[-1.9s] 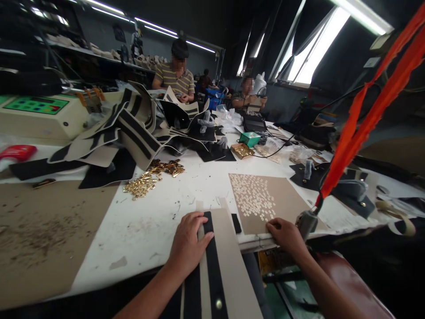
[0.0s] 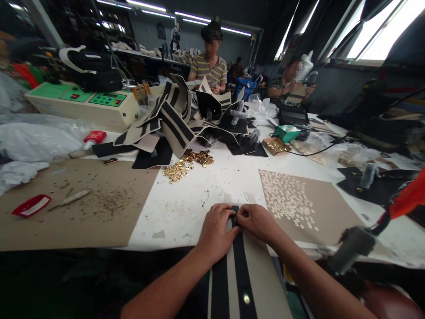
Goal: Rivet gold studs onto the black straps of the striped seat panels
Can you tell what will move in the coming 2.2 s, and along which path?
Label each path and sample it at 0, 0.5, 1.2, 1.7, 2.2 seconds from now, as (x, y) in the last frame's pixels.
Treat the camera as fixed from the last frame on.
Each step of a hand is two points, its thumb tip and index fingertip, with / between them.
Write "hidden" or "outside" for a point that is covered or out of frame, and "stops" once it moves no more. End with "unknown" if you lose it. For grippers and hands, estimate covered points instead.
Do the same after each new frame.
beige panel with black straps: (242, 268) (244, 267) (242, 267) (239, 262) (239, 259)
grey electric screwdriver: (350, 250) (350, 250) (309, 199) (271, 191) (266, 192)
right hand: (241, 218)/(242, 223) (330, 249)/(331, 251) (285, 203)/(284, 197) (244, 193)/(249, 203) (236, 201)/(242, 206)

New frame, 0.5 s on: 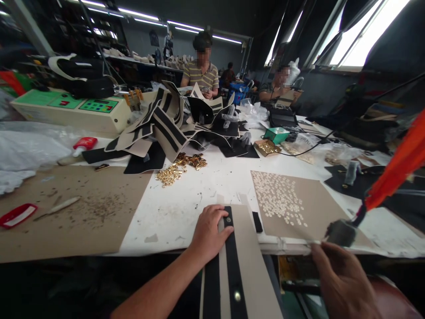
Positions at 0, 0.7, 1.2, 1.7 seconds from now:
beige panel with black straps: (236, 266) (234, 266) (231, 262) (231, 259)
grey electric screwdriver: (339, 237) (292, 196) (258, 190) (254, 191)
right hand: (314, 242)/(317, 245) (270, 201)/(270, 196) (233, 193)/(238, 203) (226, 201)/(232, 206)

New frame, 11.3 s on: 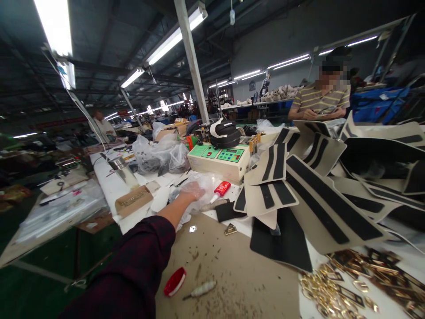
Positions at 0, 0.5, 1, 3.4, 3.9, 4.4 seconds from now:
white paper wrapper: (201, 188) (189, 193) (210, 237) (196, 187) (198, 185) (343, 294)
left hand: (205, 190)/(202, 187) (184, 200)/(177, 198) (212, 239)/(205, 241) (196, 190)/(191, 187) (203, 178)/(197, 181) (350, 261)/(340, 281)

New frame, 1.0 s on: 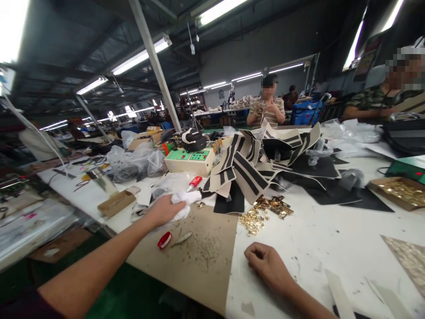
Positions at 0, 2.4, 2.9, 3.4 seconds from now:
white paper wrapper: (183, 203) (173, 185) (174, 180) (250, 215)
left hand: (184, 202)/(180, 206) (174, 186)/(169, 185) (177, 175)/(173, 178) (251, 199)/(250, 211)

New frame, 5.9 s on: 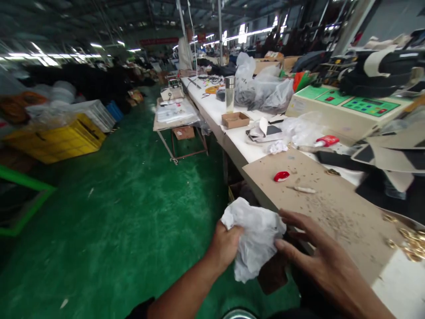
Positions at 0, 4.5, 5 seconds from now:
left hand: (250, 224)/(254, 217) (291, 138)/(284, 138) (295, 143)/(290, 141)

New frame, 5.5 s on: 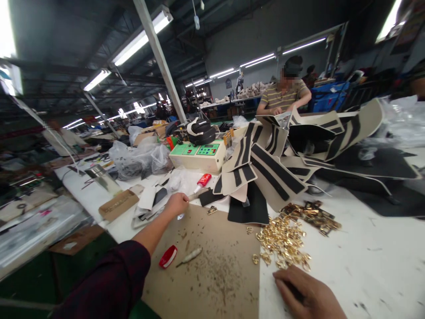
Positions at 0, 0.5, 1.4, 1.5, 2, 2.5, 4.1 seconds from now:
gold stud fitting: (181, 215) (275, 232) outside (213, 313) (206, 290) (175, 305) (175, 281)
awl with pale handle: (191, 255) (191, 255) (191, 255) (191, 255) (191, 254) (180, 253) (184, 241)
left hand: (192, 201)/(189, 202) (271, 238)/(275, 237) outside outside (203, 300)/(202, 301) (167, 315)/(168, 316) (167, 284)/(174, 281)
right hand: (279, 283)/(274, 283) (284, 290)/(278, 288) unknown

